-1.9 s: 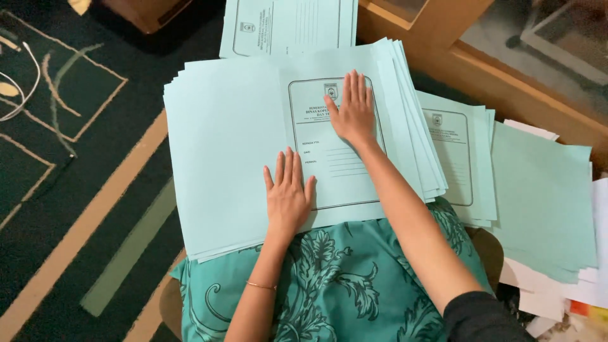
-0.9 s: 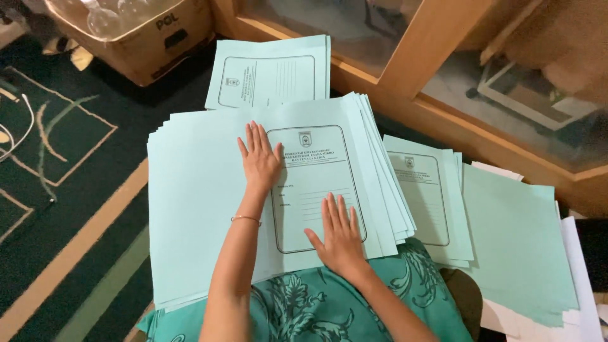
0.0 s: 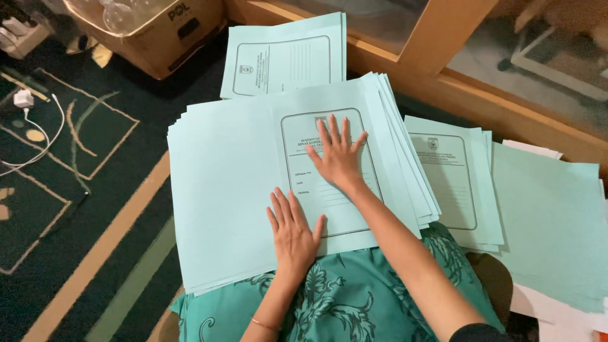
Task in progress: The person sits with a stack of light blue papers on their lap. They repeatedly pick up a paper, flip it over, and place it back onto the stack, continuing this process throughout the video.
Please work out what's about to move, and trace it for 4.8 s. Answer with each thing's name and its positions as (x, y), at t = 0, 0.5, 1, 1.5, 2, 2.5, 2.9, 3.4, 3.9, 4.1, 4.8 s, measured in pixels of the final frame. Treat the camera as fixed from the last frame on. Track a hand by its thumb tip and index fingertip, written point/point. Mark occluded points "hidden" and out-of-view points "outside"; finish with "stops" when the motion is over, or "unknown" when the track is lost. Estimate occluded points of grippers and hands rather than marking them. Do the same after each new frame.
light blue printed paper folder: (337, 171) (339, 170) (336, 171) (385, 142) (485, 159) (451, 182) stops
left hand: (324, 216)/(291, 192) (302, 216)/(287, 194) (299, 211)/(272, 189) (334, 202)/(335, 172) (463, 214)/(461, 166) (429, 214)/(436, 182) (342, 243)/(311, 197) (327, 260)/(326, 223) (329, 255)/(328, 234) (327, 254)/(328, 238) (330, 243)/(321, 212)
right hand: (307, 147)/(319, 123) (315, 226)/(310, 201) (355, 205)/(365, 180) (416, 182)/(439, 163) (500, 207)/(507, 193) (474, 178)/(479, 167) (315, 204)/(319, 177) (322, 205)/(329, 179) (330, 203)/(340, 178) stops

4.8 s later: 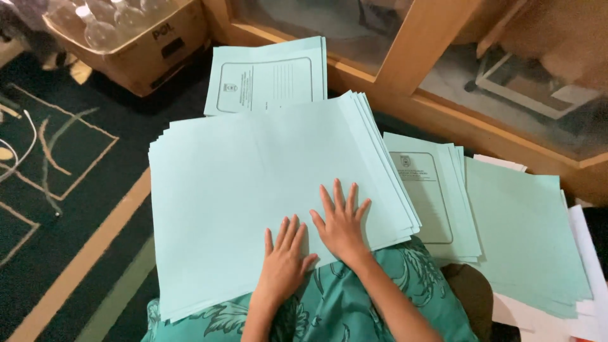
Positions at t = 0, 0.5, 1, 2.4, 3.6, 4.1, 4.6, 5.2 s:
light blue printed paper folder: (274, 199) (274, 199) (274, 199) (234, 168) (334, 177) (333, 177) (326, 175) (323, 171)
left hand: (312, 252)/(302, 221) (302, 199)/(298, 179) (298, 198)/(264, 175) (271, 220)/(258, 209) (312, 197)/(286, 172) (314, 200)/(287, 176) (312, 200)/(287, 175) (296, 198)/(287, 176)
right hand: (310, 211)/(320, 184) (301, 185)/(295, 170) (297, 190)/(296, 171) (315, 204)/(312, 207) (337, 301)/(332, 278) unknown

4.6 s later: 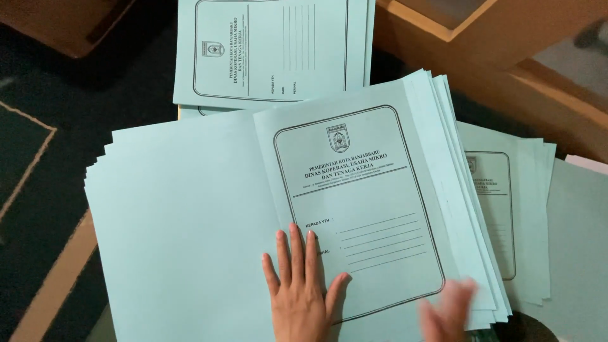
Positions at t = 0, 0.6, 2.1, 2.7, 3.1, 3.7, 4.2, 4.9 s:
light blue printed paper folder: (363, 211) (361, 220) (362, 214) (361, 211) (364, 211) (378, 215) outside (502, 232)
left hand: (346, 273)/(310, 233) (323, 267)/(309, 232) (305, 217)/(273, 191) (336, 254)/(269, 234) (336, 244)/(269, 226) (314, 249)/(306, 231) (566, 300)/(582, 270) (563, 295)/(580, 260)
right hand: (354, 308)/(383, 269) (326, 275)/(324, 236) (328, 275)/(322, 236) (420, 247)/(441, 210) (429, 275)/(443, 234) (434, 271)/(456, 232) (603, 258)/outside (569, 248)/(589, 238)

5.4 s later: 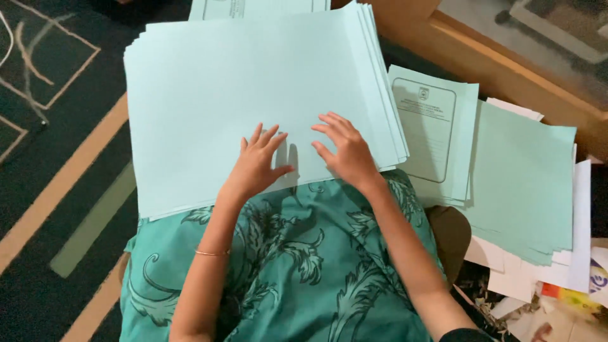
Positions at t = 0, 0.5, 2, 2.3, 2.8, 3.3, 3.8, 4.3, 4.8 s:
light blue printed paper folder: (261, 109) (261, 109) (248, 93) (222, 106) (242, 95) (242, 105) (304, 102) (305, 108) (305, 109)
left hand: (292, 171)/(289, 134) (267, 191)/(273, 156) (250, 155)/(259, 151) (203, 141)/(196, 130) (243, 139)/(162, 121) (213, 151)/(207, 133) (319, 174)/(323, 154) (287, 153)/(275, 131) (290, 154)/(275, 129)
right hand: (314, 143)/(312, 127) (275, 176)/(272, 151) (278, 164)/(283, 161) (300, 143)/(300, 144) (282, 161)/(284, 160) (299, 144)/(293, 138) (338, 115)/(319, 114) (360, 118)/(357, 121) (329, 105)/(341, 80)

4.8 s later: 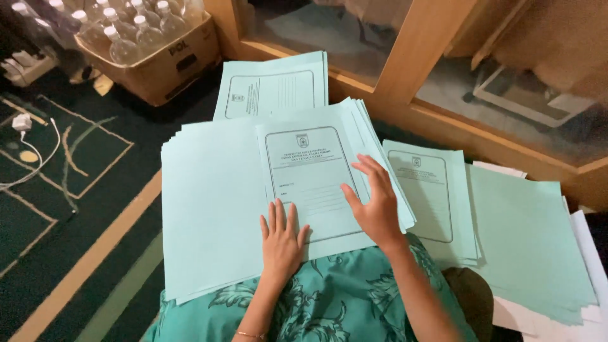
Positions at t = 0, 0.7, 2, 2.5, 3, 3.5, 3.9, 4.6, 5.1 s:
light blue printed paper folder: (318, 185) (323, 191) (327, 190) (325, 191) (321, 186) (316, 189) (330, 180) (455, 171) (427, 201)
left hand: (308, 227)/(293, 205) (278, 148)/(265, 135) (273, 138)/(263, 124) (277, 142)/(261, 129) (299, 206)/(272, 192) (277, 202)/(252, 185) (291, 203)/(295, 176) (432, 198)/(430, 157) (397, 204)/(411, 193)
right hand: (345, 184)/(353, 164) (296, 199)/(306, 178) (298, 133)/(315, 118) (314, 218)/(333, 192) (316, 217)/(335, 193) (320, 218)/(335, 195) (341, 208)/(350, 190) (481, 215)/(486, 206) (427, 176)/(425, 170)

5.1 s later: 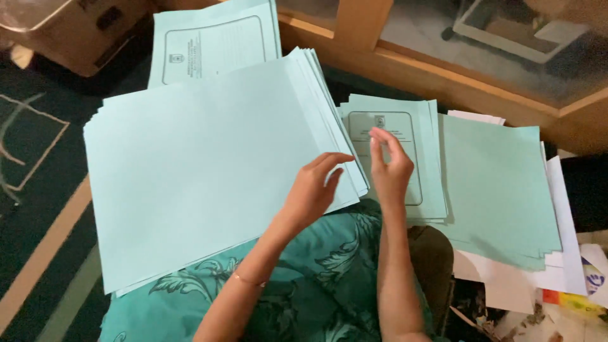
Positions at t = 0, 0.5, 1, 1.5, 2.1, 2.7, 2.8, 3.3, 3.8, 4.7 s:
light blue printed paper folder: (220, 166) (220, 166) (220, 166) (206, 154) (197, 157) (189, 184) (195, 186) (264, 164) stops
left hand: (341, 172)/(353, 160) (238, 244)/(241, 210) (223, 249)/(229, 223) (221, 229)/(219, 234) (191, 220)/(198, 222) (139, 187)/(120, 174) (162, 183)/(143, 167) (234, 197)/(212, 177) (238, 203)/(215, 183) (231, 189)/(208, 172)
right hand: (372, 139)/(372, 131) (260, 197)/(258, 189) (238, 242)/(239, 211) (231, 228)/(228, 226) (234, 219)/(238, 221) (216, 234)/(215, 226) (234, 206)/(230, 201) (316, 151)/(313, 130) (160, 164)/(172, 134) (239, 222)/(253, 187)

